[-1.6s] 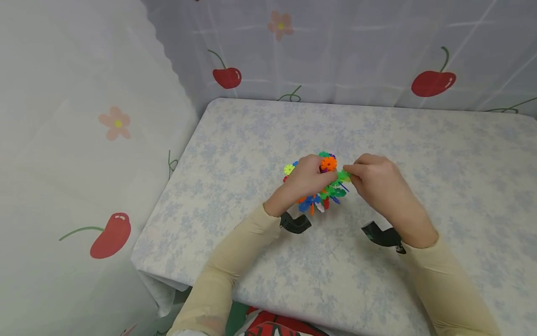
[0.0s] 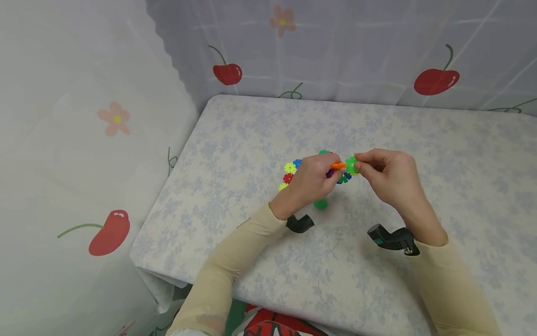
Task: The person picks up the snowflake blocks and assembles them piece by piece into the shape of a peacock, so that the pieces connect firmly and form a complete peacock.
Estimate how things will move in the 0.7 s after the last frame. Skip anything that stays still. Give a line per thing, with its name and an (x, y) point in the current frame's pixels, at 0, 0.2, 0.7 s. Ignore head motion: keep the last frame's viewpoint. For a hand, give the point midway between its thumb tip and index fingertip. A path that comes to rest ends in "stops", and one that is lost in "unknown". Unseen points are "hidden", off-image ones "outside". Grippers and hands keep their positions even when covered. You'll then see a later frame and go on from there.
multicolored snowflake block peacock assembly: (338, 174) (337, 170) (312, 148)
yellow snowflake disc: (332, 147) (325, 139) (306, 119)
light green snowflake disc: (352, 165) (351, 161) (299, 123)
left hand: (343, 171) (342, 166) (305, 131)
right hand: (357, 161) (359, 154) (349, 152)

